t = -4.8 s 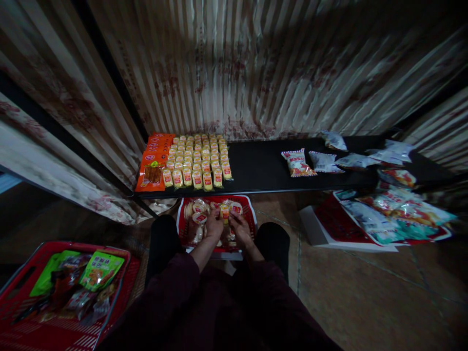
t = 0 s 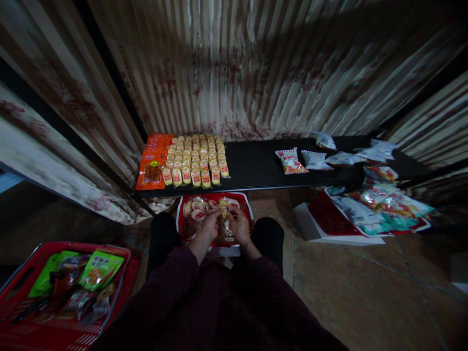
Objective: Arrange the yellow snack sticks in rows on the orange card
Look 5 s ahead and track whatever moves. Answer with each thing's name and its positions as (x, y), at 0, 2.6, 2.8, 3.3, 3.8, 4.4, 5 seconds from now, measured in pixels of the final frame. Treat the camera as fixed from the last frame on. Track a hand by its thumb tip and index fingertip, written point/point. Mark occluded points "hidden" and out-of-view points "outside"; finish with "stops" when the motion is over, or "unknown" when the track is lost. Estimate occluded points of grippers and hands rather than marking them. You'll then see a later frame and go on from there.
yellow snack packet with red label: (224, 207) (231, 199) (231, 195) (231, 191) (230, 186) (230, 181) (229, 177)
right hand: (229, 213)/(228, 209) (233, 206)/(233, 200) (233, 204)/(232, 198) (232, 199)/(232, 193) (232, 194)/(233, 188) (232, 189)/(232, 184) (231, 185)/(231, 180)

